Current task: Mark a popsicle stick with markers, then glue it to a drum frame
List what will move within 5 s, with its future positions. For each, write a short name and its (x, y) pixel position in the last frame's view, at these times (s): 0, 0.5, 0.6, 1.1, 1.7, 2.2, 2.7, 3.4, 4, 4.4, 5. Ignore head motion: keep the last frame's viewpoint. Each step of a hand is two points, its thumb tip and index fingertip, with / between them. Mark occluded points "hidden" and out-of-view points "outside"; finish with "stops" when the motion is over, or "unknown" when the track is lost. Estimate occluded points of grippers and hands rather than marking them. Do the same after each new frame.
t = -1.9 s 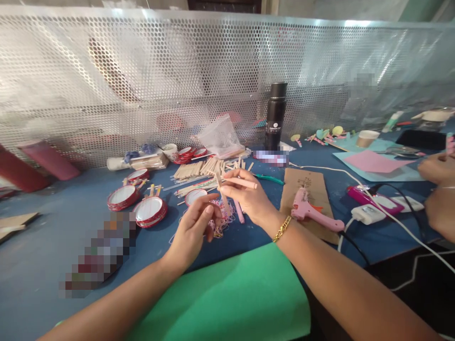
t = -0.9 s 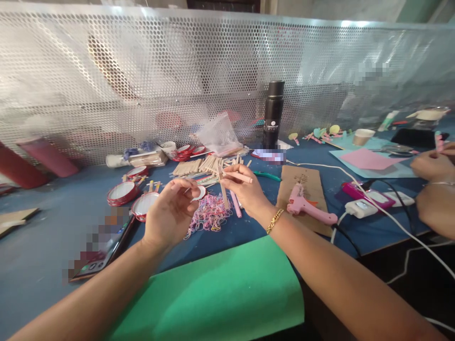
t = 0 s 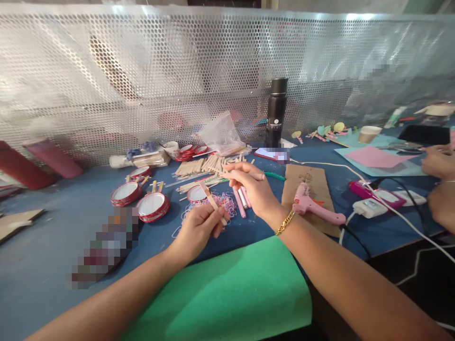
peach marker pen: (246, 172) (245, 179) (243, 181) (236, 188) stops
right hand: (230, 171)/(226, 172) (227, 180)/(232, 183) (228, 183)/(234, 191) (224, 191)/(231, 195) (223, 192)/(230, 196) (222, 193)/(228, 197) (222, 192)/(228, 197) (224, 191)/(229, 196) stops

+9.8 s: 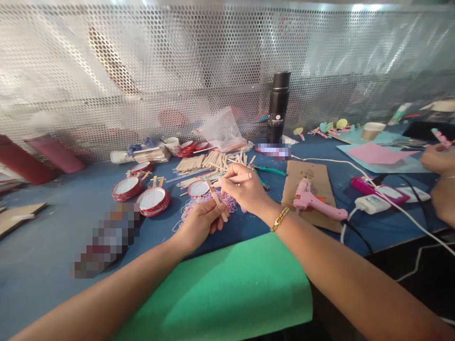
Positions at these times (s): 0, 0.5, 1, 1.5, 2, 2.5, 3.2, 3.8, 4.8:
right hand: (221, 180)/(227, 186) (222, 180)/(228, 187) (223, 180)/(229, 185) (222, 176)/(224, 174) (223, 175)/(225, 177) (220, 175)/(229, 184) stops

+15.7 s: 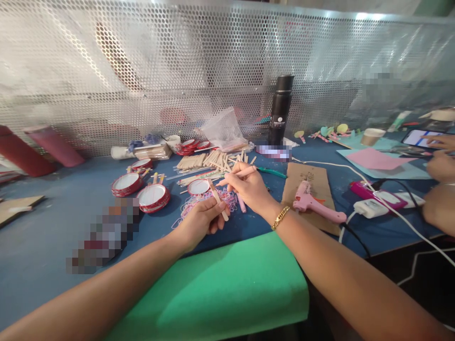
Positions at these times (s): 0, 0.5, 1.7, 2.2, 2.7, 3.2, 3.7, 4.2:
peach marker pen: (239, 175) (236, 177) (236, 177) (238, 175) (236, 177) (230, 181) (234, 177) (239, 174)
right hand: (223, 174)/(230, 181) (221, 177)/(229, 183) (223, 177)/(229, 183) (224, 175)/(230, 182) (220, 178)/(221, 180) (215, 193)/(220, 182) (222, 177)/(221, 177) (230, 173)/(236, 181)

